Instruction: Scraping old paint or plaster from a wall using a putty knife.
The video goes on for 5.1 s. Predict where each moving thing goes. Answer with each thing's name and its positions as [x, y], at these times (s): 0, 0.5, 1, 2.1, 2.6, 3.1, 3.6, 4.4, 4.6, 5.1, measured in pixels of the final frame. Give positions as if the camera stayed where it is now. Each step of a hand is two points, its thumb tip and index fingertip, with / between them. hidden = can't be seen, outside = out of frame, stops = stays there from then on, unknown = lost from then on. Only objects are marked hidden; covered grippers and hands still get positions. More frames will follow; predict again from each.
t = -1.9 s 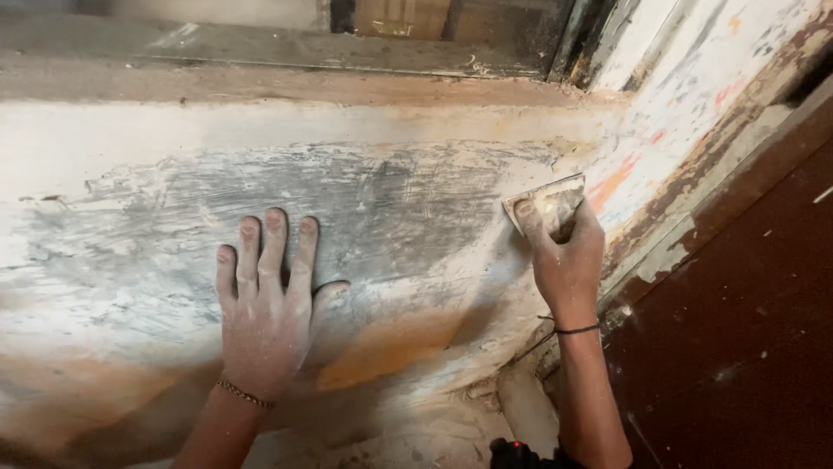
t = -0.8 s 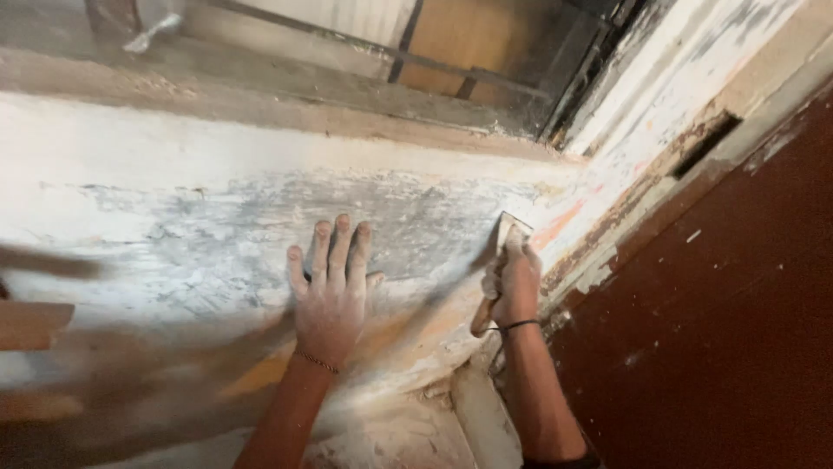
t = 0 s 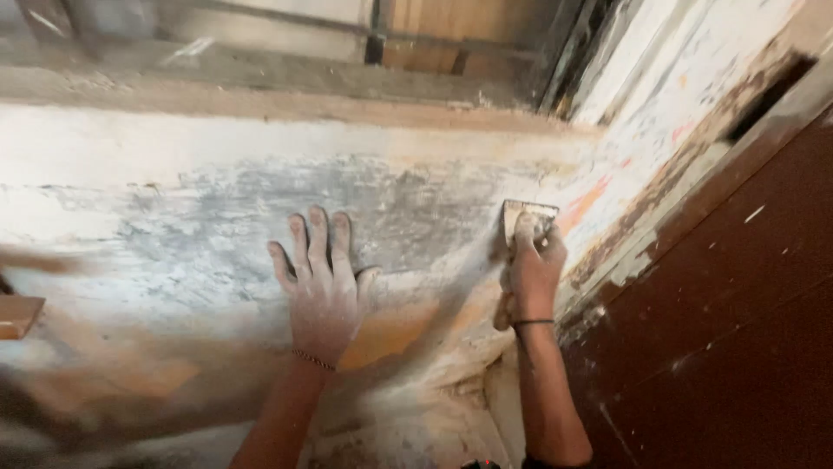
metal putty knife with wooden handle: [526, 231] [522, 228] [539, 215] [520, 222] [505, 235] [505, 237] [520, 246] [474, 310] [414, 360] [513, 277]
left hand: [380, 268]/[337, 216] [384, 266]/[337, 214] [382, 267]/[339, 215] [392, 276]/[357, 219] [382, 283]/[339, 232] [343, 316]/[305, 290] [382, 276]/[338, 229] [366, 237]/[380, 241] [367, 239]/[390, 247] [373, 252]/[372, 244]
right hand: [520, 221]/[519, 233] [520, 210]/[522, 226] [528, 207]/[534, 227] [518, 209]/[516, 221] [500, 227]/[500, 241] [371, 235]/[331, 202] [522, 229]/[519, 244] [463, 299]/[481, 306] [390, 371]/[425, 346] [510, 270]/[508, 273]

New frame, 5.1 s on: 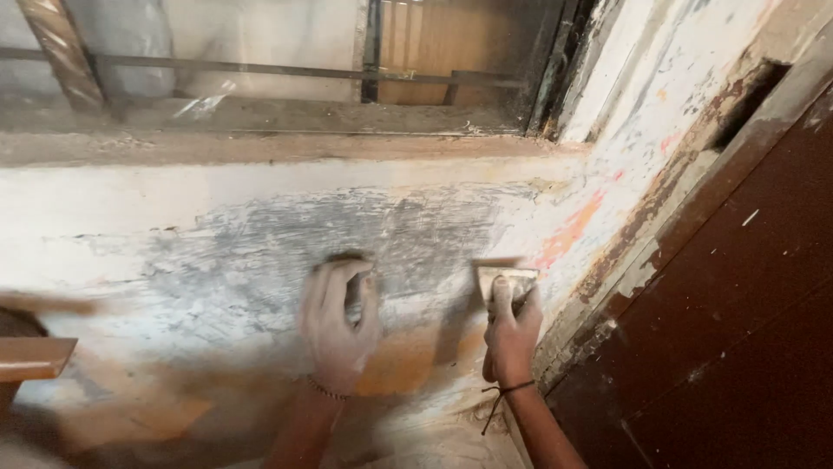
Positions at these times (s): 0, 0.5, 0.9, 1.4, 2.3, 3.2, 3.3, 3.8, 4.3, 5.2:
metal putty knife with wooden handle: [505, 289] [514, 276] [515, 274] [520, 266] [551, 230] [538, 215] [535, 216] [527, 212] [519, 234] [518, 216]
left hand: [367, 274]/[366, 266] [381, 287]/[349, 251] [377, 282]/[346, 249] [382, 288]/[335, 242] [372, 296]/[327, 243] [367, 301]/[324, 248] stops
right hand: [501, 282]/[501, 285] [508, 266]/[509, 266] [510, 261]/[509, 273] [518, 255]/[513, 269] [544, 221]/[549, 233] [530, 202]/[534, 213] [526, 209]/[536, 232] [516, 205]/[537, 234] [516, 218]/[517, 239] [503, 215]/[523, 240]

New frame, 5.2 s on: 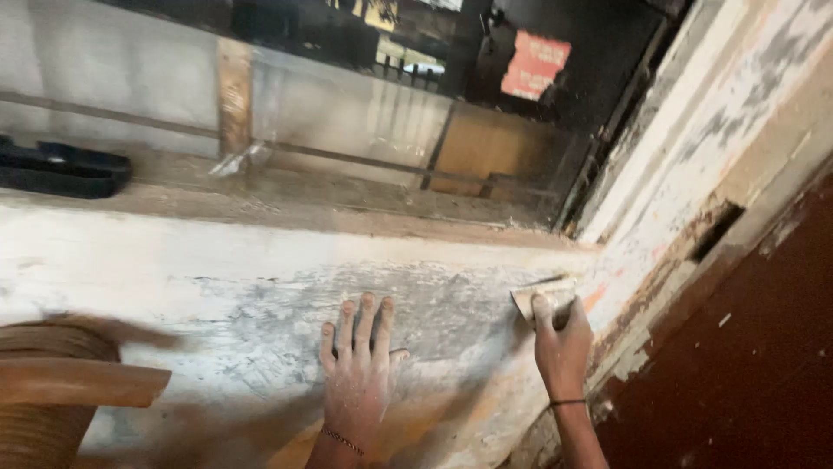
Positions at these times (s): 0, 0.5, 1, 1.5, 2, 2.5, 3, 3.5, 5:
metal putty knife with wooden handle: [548, 301] [489, 313] [501, 314] [500, 320] [462, 323] [484, 309] [459, 316] [470, 309] [508, 359]
left hand: [410, 359]/[386, 304] [413, 356]/[391, 304] [408, 355]/[386, 302] [409, 358]/[387, 305] [412, 354]/[387, 303] [411, 353]/[389, 301] [407, 356]/[382, 303] [400, 354]/[381, 303] [506, 406]/[500, 401]
right hand: [536, 298]/[550, 322] [492, 294]/[500, 309] [507, 296]/[516, 299] [512, 309]/[512, 302] [476, 314]/[485, 299] [489, 295]/[496, 279] [474, 296]/[477, 284] [481, 294]/[488, 296] [521, 354]/[513, 361]

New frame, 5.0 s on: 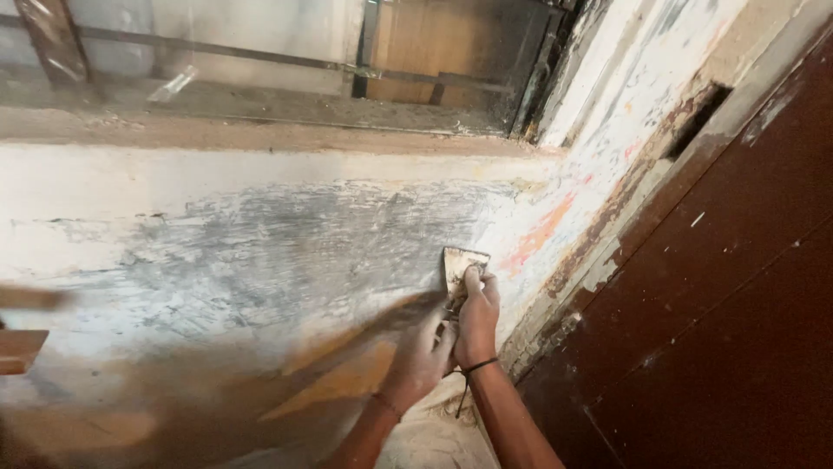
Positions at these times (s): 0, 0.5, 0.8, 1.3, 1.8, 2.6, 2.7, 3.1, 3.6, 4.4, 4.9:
metal putty knife with wooden handle: [461, 278] [450, 269] [451, 231] [457, 273] [460, 269] [476, 258] [474, 258] [479, 257] [480, 250] [498, 274] [497, 266]
left hand: [456, 326]/[452, 321] [451, 293]/[446, 299] [455, 256]/[447, 262] [459, 275]/[450, 287] [462, 269]/[455, 290] [481, 257]/[469, 277] [483, 255]/[471, 273] [484, 252]/[470, 270] [485, 244]/[474, 264] [457, 291]/[454, 294] [484, 263]/[469, 287]
right hand: [474, 271]/[466, 278] [467, 264]/[454, 284] [452, 249]/[452, 257] [470, 260]/[451, 264] [475, 255]/[462, 275] [492, 249]/[475, 262] [488, 249]/[476, 266] [497, 242]/[483, 257] [499, 226]/[488, 247] [495, 263]/[492, 272] [490, 264]/[491, 264]

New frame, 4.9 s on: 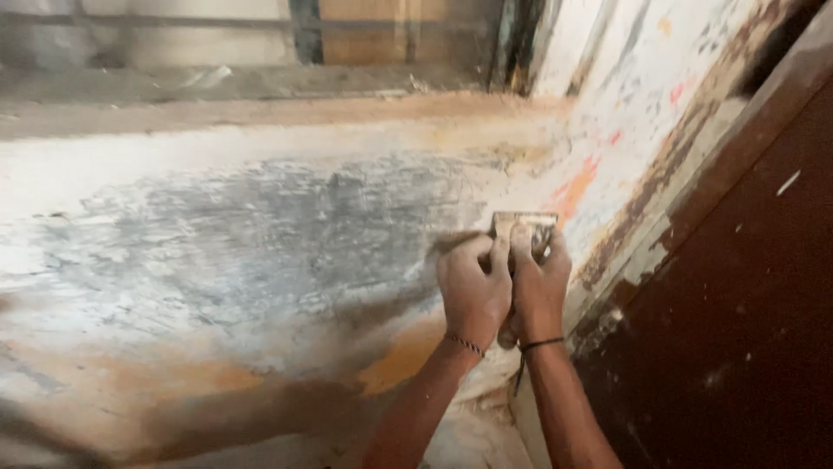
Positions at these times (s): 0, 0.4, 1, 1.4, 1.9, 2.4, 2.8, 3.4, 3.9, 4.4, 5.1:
metal putty knife with wooden handle: [522, 240] [521, 248] [536, 230] [530, 229] [523, 227] [516, 233] [516, 227] [516, 231] [508, 233] [517, 217] [496, 215]
left hand: [501, 237]/[484, 266] [508, 242]/[495, 271] [520, 225]/[507, 249] [512, 222]/[496, 250] [499, 226]/[484, 254] [498, 219]/[480, 249] [500, 217]/[483, 248] [500, 223]/[481, 257] [491, 222]/[479, 252] [501, 208]/[488, 238] [485, 232]/[492, 244]
right hand: [516, 237]/[520, 238] [518, 238]/[520, 234] [530, 231]/[528, 232] [523, 231]/[526, 227] [520, 228]/[519, 228] [516, 231]/[518, 228] [514, 226]/[516, 225] [515, 233]/[519, 228] [505, 233]/[503, 230] [513, 210]/[513, 209] [513, 200]/[519, 221]

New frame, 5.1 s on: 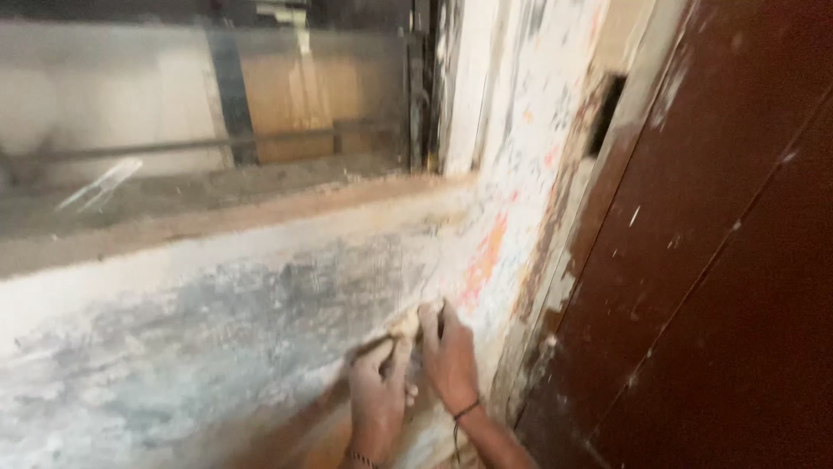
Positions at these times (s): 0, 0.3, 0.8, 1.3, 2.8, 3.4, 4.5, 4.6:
metal putty knife with wooden handle: [413, 323] [416, 339] [396, 313] [415, 335] [400, 339] [400, 343] stops
left hand: [406, 340]/[414, 350] [412, 294]/[429, 299] [385, 332]/[402, 325] [395, 374]/[407, 381] [388, 350]/[397, 361] [388, 354]/[397, 367] [389, 362]/[395, 381] [386, 362]/[392, 381]
right hand: [424, 308]/[434, 324] [425, 322]/[426, 317] [402, 302]/[409, 306] [418, 320]/[436, 316] [409, 327]/[402, 343] [413, 333]/[401, 349] [411, 335]/[413, 348] [411, 332]/[410, 347]

